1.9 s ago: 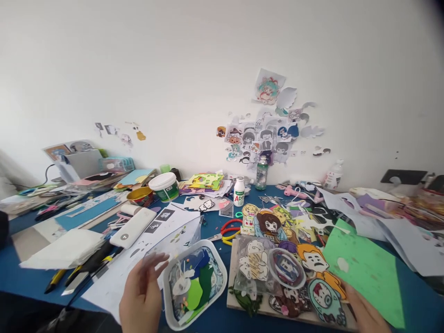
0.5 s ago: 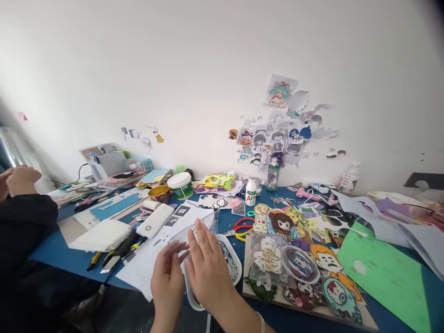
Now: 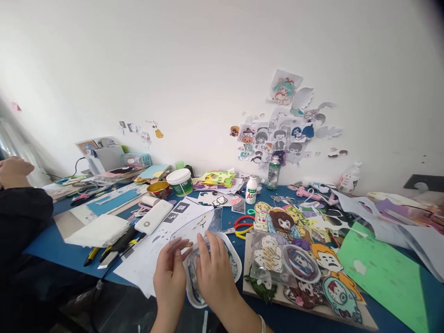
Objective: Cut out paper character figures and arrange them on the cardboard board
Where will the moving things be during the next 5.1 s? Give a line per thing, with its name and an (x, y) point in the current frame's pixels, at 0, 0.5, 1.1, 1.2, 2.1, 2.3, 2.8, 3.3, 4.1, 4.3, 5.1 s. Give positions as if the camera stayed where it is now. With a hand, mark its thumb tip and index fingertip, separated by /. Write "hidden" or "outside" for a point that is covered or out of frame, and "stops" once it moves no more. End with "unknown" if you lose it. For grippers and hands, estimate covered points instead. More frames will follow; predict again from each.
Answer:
left hand: (180, 246)/(181, 241) (182, 248)/(184, 241) (182, 248)/(184, 242) (181, 248)/(184, 242) (181, 247)/(182, 242) (182, 245)/(182, 240) (177, 243)/(177, 238) (180, 242)/(179, 238) (176, 240)/(174, 236) (174, 241)/(173, 236) (171, 236)/(169, 236)
right hand: (202, 256)/(197, 234) (205, 249)/(198, 229) (208, 243)/(200, 237) (210, 243)/(203, 233) (211, 244)/(206, 237) (210, 247)/(205, 238) (207, 263)/(204, 262) (199, 254)/(195, 241) (206, 260)/(206, 267) (210, 242)/(205, 226) (212, 251)/(208, 229)

